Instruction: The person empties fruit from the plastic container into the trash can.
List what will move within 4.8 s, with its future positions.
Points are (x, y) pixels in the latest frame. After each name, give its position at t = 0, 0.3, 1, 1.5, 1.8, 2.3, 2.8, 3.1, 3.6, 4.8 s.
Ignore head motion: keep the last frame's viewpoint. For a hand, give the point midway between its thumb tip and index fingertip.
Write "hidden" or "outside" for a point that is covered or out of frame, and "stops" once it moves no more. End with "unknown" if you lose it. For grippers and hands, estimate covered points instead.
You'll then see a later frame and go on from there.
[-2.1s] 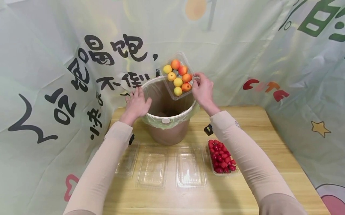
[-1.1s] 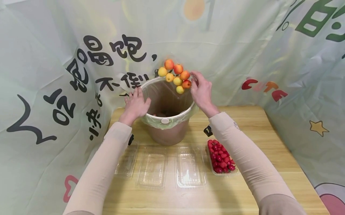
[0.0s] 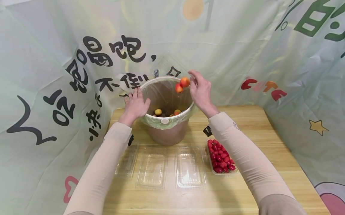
clear plastic apricot container: (172, 75) (173, 75) (173, 75) (174, 75) (177, 73) (191, 67) (206, 73) (211, 81) (211, 92) (212, 120)
bunch of yellow and orange apricots: (174, 105) (167, 113) stops
right hand: (193, 75) (194, 74) (194, 74) (196, 74) (198, 73) (209, 72) (223, 76) (229, 83) (229, 99) (229, 125)

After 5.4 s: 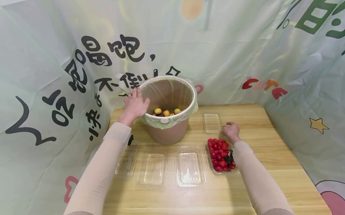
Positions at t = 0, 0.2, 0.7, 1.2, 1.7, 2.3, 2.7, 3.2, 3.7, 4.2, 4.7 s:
clear plastic berry container: (222, 156) (222, 156) (222, 156) (222, 156) (222, 156) (221, 156) (222, 155) (222, 152) (223, 148) (222, 133) (218, 119)
bunch of red strawberries and cherries: (220, 155) (220, 155) (220, 155) (220, 155) (220, 155) (221, 155) (221, 154) (221, 150) (223, 146) (221, 131) (217, 117)
right hand: (230, 125) (231, 126) (238, 134) (233, 143) (233, 147) (233, 149) (234, 149) (237, 147) (238, 143) (236, 128) (233, 114)

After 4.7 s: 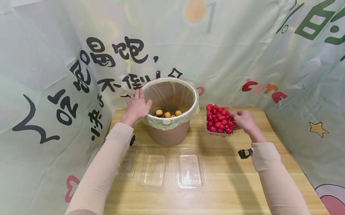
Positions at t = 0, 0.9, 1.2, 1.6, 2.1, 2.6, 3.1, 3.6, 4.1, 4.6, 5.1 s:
clear plastic berry container: (219, 121) (216, 102) (211, 97) (210, 92) (196, 85) (182, 85) (178, 87) (178, 89) (178, 89) (177, 86) (176, 84)
bunch of red strawberries and cherries: (219, 119) (215, 100) (211, 95) (210, 90) (196, 83) (182, 83) (178, 86) (178, 89) (177, 93) stops
right hand: (235, 117) (231, 98) (227, 93) (225, 89) (213, 83) (200, 81) (196, 80) (193, 79) (192, 77) (192, 74) (191, 71)

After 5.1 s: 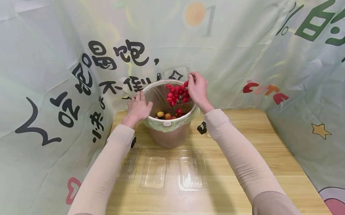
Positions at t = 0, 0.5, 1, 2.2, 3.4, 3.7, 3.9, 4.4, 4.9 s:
clear plastic berry container: (176, 85) (175, 84) (174, 84) (172, 85) (172, 83) (174, 81) (178, 80) (196, 75) (215, 78)
bunch of red strawberries and cherries: (178, 94) (177, 95) (177, 93) (177, 92) (172, 118) stops
right hand: (192, 73) (191, 72) (188, 72) (186, 72) (187, 70) (190, 68) (193, 66) (213, 61) (231, 67)

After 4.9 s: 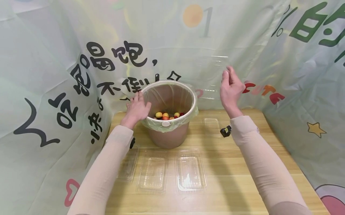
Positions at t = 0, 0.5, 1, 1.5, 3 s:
clear plastic berry container: (213, 78) (220, 85) (220, 101) (223, 119) (224, 155)
right hand: (229, 68) (238, 78) (236, 92) (239, 109) (236, 143)

